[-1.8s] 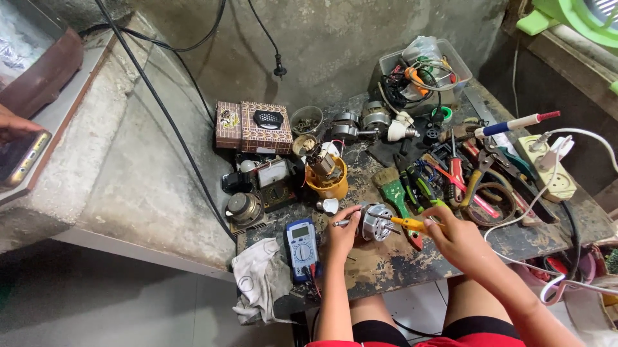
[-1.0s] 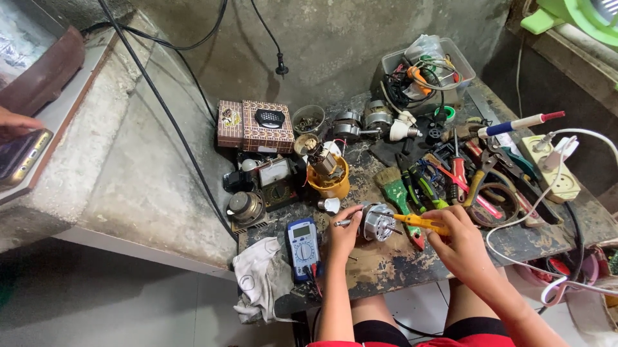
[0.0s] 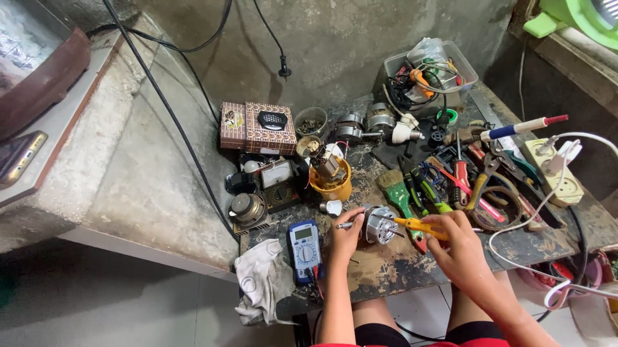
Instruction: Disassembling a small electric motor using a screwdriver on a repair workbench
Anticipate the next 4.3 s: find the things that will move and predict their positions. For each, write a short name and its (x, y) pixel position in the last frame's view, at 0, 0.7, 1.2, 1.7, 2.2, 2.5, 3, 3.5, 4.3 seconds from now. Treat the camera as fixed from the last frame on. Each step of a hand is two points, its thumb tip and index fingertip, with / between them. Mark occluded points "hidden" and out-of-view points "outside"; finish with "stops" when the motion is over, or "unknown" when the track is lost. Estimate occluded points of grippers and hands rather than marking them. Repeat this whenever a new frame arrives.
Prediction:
left hand: (361, 215)/(365, 209) (360, 217)/(364, 210) (360, 216)/(364, 210) (360, 216)/(364, 208) (336, 209)/(361, 206) (357, 215)/(364, 208) stops
right hand: (431, 237)/(425, 219) (423, 235)/(426, 223) (415, 233)/(418, 220) (416, 233)/(421, 224) (420, 240)/(420, 225) (415, 237)/(422, 232) (414, 241)/(413, 221) (421, 229)/(423, 224) (421, 237)/(416, 223)

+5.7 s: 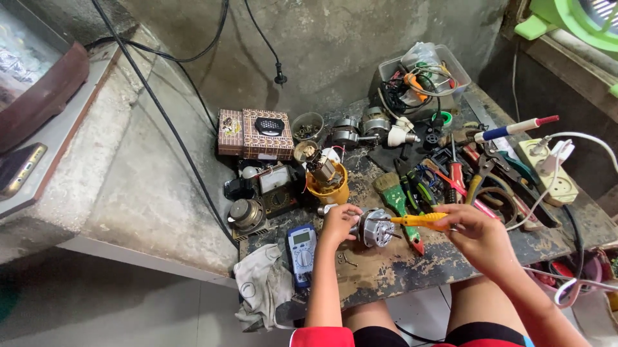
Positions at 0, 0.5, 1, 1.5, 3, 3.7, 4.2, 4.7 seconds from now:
right hand: (447, 232)/(435, 225) (443, 232)/(436, 230) (434, 243)/(438, 221) (441, 224)/(432, 220) (439, 230)/(433, 225) (428, 227)/(420, 228) (425, 241)/(420, 222) (426, 239)/(420, 225)

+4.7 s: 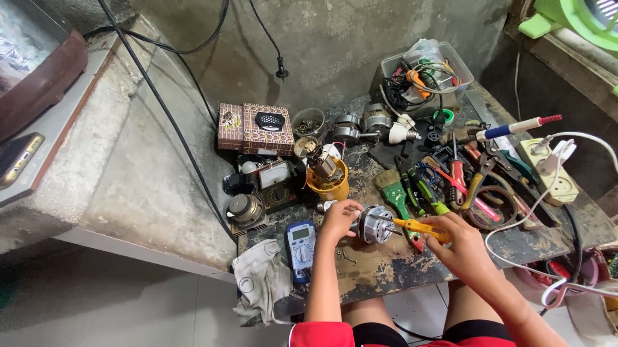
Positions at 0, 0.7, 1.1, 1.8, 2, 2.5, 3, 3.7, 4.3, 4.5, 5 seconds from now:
right hand: (428, 237)/(421, 223) (418, 230)/(418, 231) (417, 240)/(421, 224) (416, 238)/(418, 222) (416, 233)/(425, 234) (414, 236)/(420, 232) (421, 237)/(414, 217) (433, 225)/(440, 213) (444, 228)/(442, 222) (445, 233)/(453, 216) (444, 232)/(449, 224)

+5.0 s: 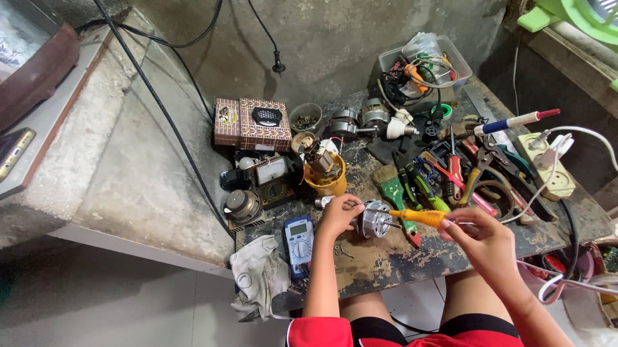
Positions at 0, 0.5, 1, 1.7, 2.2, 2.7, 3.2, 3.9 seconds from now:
yellow-handled screwdriver: (414, 216) (415, 216) (416, 213) (413, 223) (416, 213) (415, 204) (385, 210) (380, 214)
left hand: (363, 206)/(362, 206) (364, 207)/(363, 206) (363, 207)/(363, 206) (363, 206)/(361, 203) (363, 207)/(358, 207) (369, 209)/(368, 207) (370, 212)/(371, 208) (367, 214)/(371, 217)
right hand: (442, 227)/(446, 219) (441, 231)/(445, 213) (441, 229)/(447, 205) (420, 232)/(420, 213) (425, 219)/(425, 206) (425, 206)/(415, 218) (382, 227)/(389, 219) (383, 229)/(388, 221)

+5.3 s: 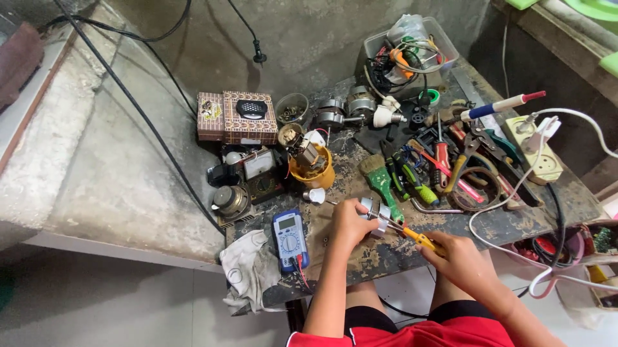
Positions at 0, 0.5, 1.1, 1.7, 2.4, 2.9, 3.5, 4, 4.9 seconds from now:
small silver electric motor: (374, 217) (367, 213) (364, 212) (362, 211) stops
yellow-handled screwdriver: (411, 234) (397, 231) (394, 227) (390, 223) (389, 223) (385, 212) (380, 208) (375, 204) (381, 205)
left hand: (378, 222)/(367, 217) (363, 214)/(356, 207) (360, 212)/(351, 207) (354, 210)/(345, 203) (351, 208)/(342, 200) (349, 207)/(341, 199) (349, 206)/(340, 198) (349, 209)/(340, 185) (370, 211)/(374, 201)
right hand: (420, 249)/(423, 242) (406, 243)/(405, 232) (403, 241)/(403, 227) (397, 237)/(397, 225) (387, 217)/(385, 235) (393, 223)/(393, 212) (383, 215)/(390, 211) (380, 203)/(382, 209) (390, 211)/(386, 209)

